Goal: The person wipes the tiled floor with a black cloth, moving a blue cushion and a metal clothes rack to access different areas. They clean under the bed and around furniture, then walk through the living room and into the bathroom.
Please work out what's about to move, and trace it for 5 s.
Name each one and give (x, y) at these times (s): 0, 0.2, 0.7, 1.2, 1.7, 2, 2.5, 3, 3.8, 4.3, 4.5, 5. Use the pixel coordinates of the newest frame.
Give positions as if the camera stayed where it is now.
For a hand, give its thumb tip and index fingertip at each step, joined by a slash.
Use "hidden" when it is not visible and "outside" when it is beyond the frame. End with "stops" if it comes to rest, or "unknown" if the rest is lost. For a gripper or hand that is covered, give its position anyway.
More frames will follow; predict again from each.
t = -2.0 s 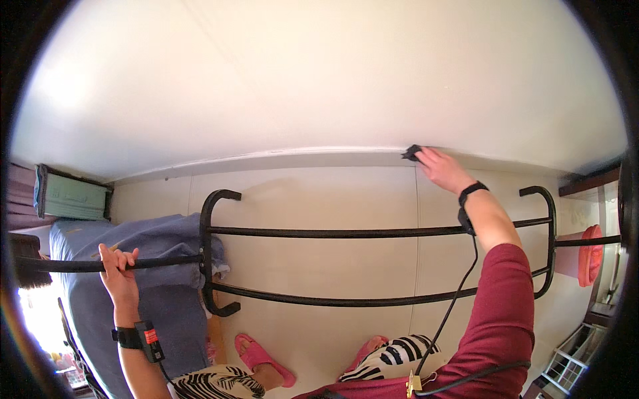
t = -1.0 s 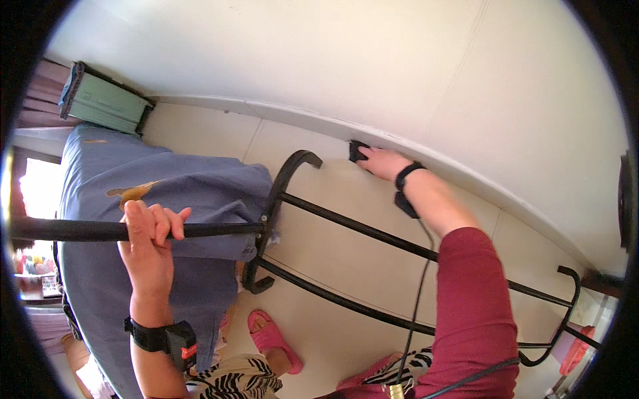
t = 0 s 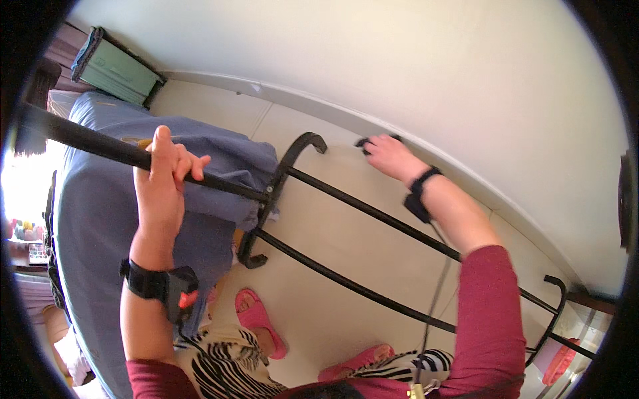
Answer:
black cloth: (365, 144) (353, 126) (380, 137) (337, 122) (498, 204) (535, 270) (511, 207) (457, 205) (494, 328) (426, 278) (460, 262) (393, 310)
left hand: (161, 126)/(173, 165) (162, 129)/(176, 171) (164, 130)/(178, 174) (164, 132)/(179, 179) (164, 133)/(173, 168) (188, 148)/(194, 157) (369, 296)/(362, 268) (373, 299)/(365, 272) (376, 288)/(350, 273) (376, 288)/(352, 271) (372, 289)/(347, 272) (373, 279)/(350, 259)
right hand: (379, 160)/(379, 161) (373, 145)/(373, 143) (399, 158)/(398, 157) (357, 137)/(356, 134) (503, 214)/(499, 206) (540, 272)/(541, 264) (509, 210)/(511, 213) (468, 208)/(466, 198) (498, 332)/(501, 325) (418, 298)/(425, 285) (449, 277)/(457, 265) (390, 324)/(391, 315)

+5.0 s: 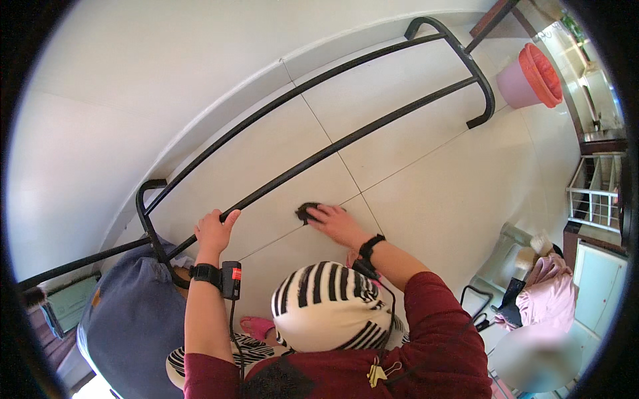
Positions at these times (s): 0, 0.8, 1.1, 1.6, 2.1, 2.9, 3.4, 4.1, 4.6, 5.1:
black cloth: (307, 211) (228, 207) (356, 111) (261, 163) (373, 58) (355, 130) (471, 194) (472, 194) (454, 208) (401, 171)
left hand: (238, 212)/(221, 219) (238, 222)/(227, 217) (233, 231)/(222, 225) (286, 201)/(279, 175) (284, 209)/(281, 185) (286, 196)/(283, 172) (287, 194)/(283, 172) (214, 254)/(219, 244) (174, 276)/(184, 270) (178, 293)/(186, 286)
right hand: (319, 224)/(311, 217) (242, 216)/(235, 212) (356, 130)/(362, 120) (279, 176)/(267, 171) (369, 75)/(371, 65) (355, 157)/(355, 136) (452, 196)/(464, 185) (451, 200)/(463, 189) (455, 210)/(461, 195) (390, 191)/(391, 175)

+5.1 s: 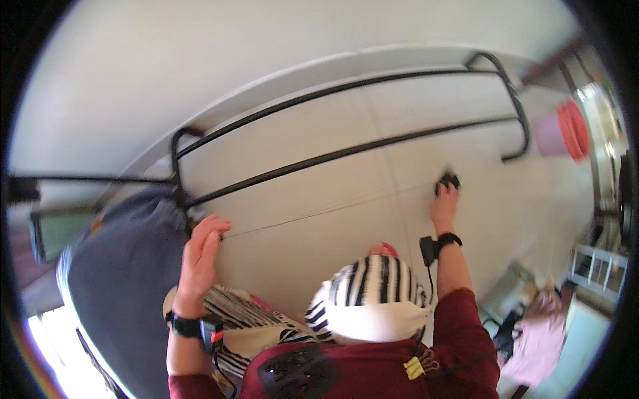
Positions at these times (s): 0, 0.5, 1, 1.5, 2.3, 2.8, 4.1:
black cloth: (448, 181) (384, 145) (283, 226) (252, 200) (203, 167) (224, 139) (340, 191)
left hand: (215, 233)/(227, 228) (120, 274)/(122, 260) (92, 273)/(78, 242) (88, 280)/(74, 245) (95, 300)/(74, 267) (95, 304)/(75, 274) (96, 284)/(83, 255)
right hand: (434, 196)/(439, 182) (383, 161)/(380, 147) (297, 233)/(290, 228) (268, 209)/(259, 205) (204, 187)/(197, 177) (223, 162)/(223, 147) (344, 216)/(341, 200)

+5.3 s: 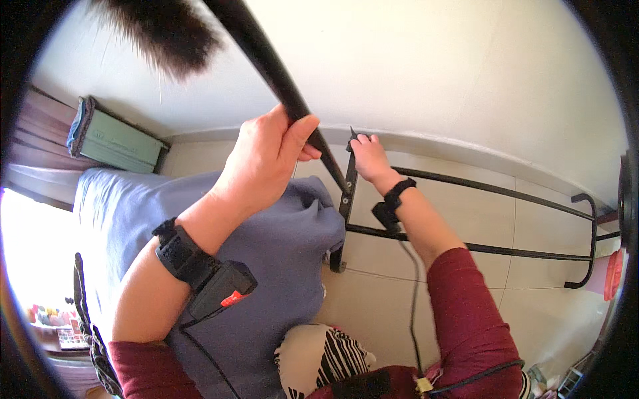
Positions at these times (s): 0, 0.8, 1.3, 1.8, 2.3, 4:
black cloth: (354, 141) (353, 199) (365, 156) (513, 188) (587, 196) (580, 250)
left hand: (310, 118)/(311, 128) (319, 112)/(310, 128) (292, 115)/(290, 123) (208, 121)/(215, 124) (520, 256)/(521, 237) (521, 254)/(513, 247)
right hand: (360, 155)/(355, 149) (364, 212)/(353, 200) (369, 175)/(366, 167) (517, 198)/(516, 192) (583, 203)/(584, 199) (578, 252)/(580, 248)

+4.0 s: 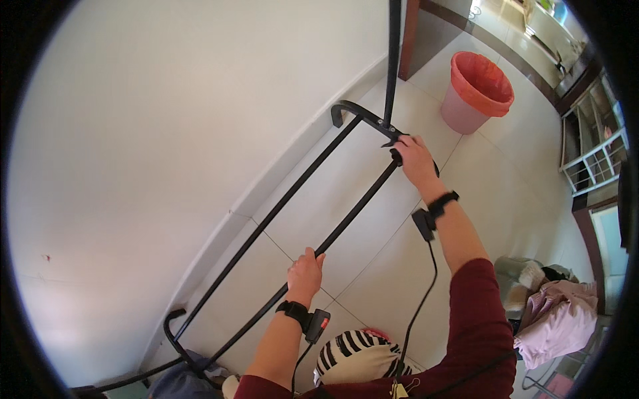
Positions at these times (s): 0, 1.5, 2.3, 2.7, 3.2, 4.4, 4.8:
black cloth: (396, 148) (337, 201) (360, 195) (267, 237) (385, 166) (287, 252) (419, 197)
left hand: (322, 255)/(309, 260) (270, 334)/(258, 319) (305, 282)/(290, 264) (305, 293)/(293, 276) (301, 292)/(294, 276) (295, 284)/(290, 271) (301, 283)/(295, 271)
right hand: (397, 152)/(393, 147) (339, 207)/(332, 194) (358, 221)/(357, 214) (277, 245)/(273, 240) (378, 191)/(379, 178) (298, 263)/(292, 255) (410, 218)/(414, 206)

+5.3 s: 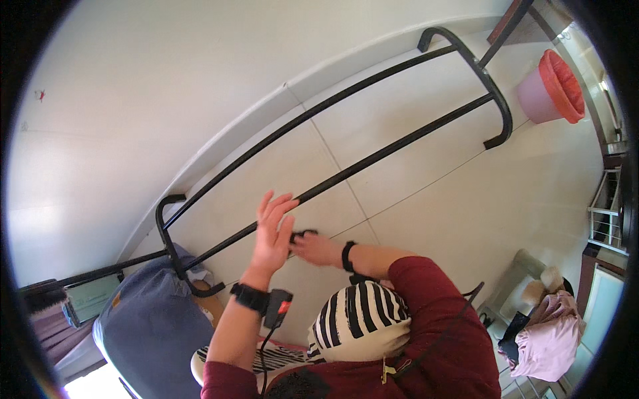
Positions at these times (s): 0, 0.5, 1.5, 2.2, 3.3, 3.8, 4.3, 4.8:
black cloth: (302, 236) (443, 197) (268, 284) (418, 243) (309, 328) (436, 337) (498, 354) (497, 351)
green stool piled with pink clothes: (539, 324) (539, 324) (539, 324) (539, 324) (539, 324) (539, 324) (530, 322) (534, 311)
left hand: (291, 219)/(295, 204) (205, 286)/(214, 271) (142, 326)/(155, 317) outside outside (306, 394)/(311, 377) (519, 345)/(517, 322) (507, 340)/(514, 319)
right hand: (309, 250)/(297, 242) (431, 217)/(433, 200) (278, 300)/(272, 294) (409, 263)/(408, 249) (324, 343)/(318, 338) (439, 346)/(437, 335) (508, 353)/(519, 340) (516, 344)/(520, 329)

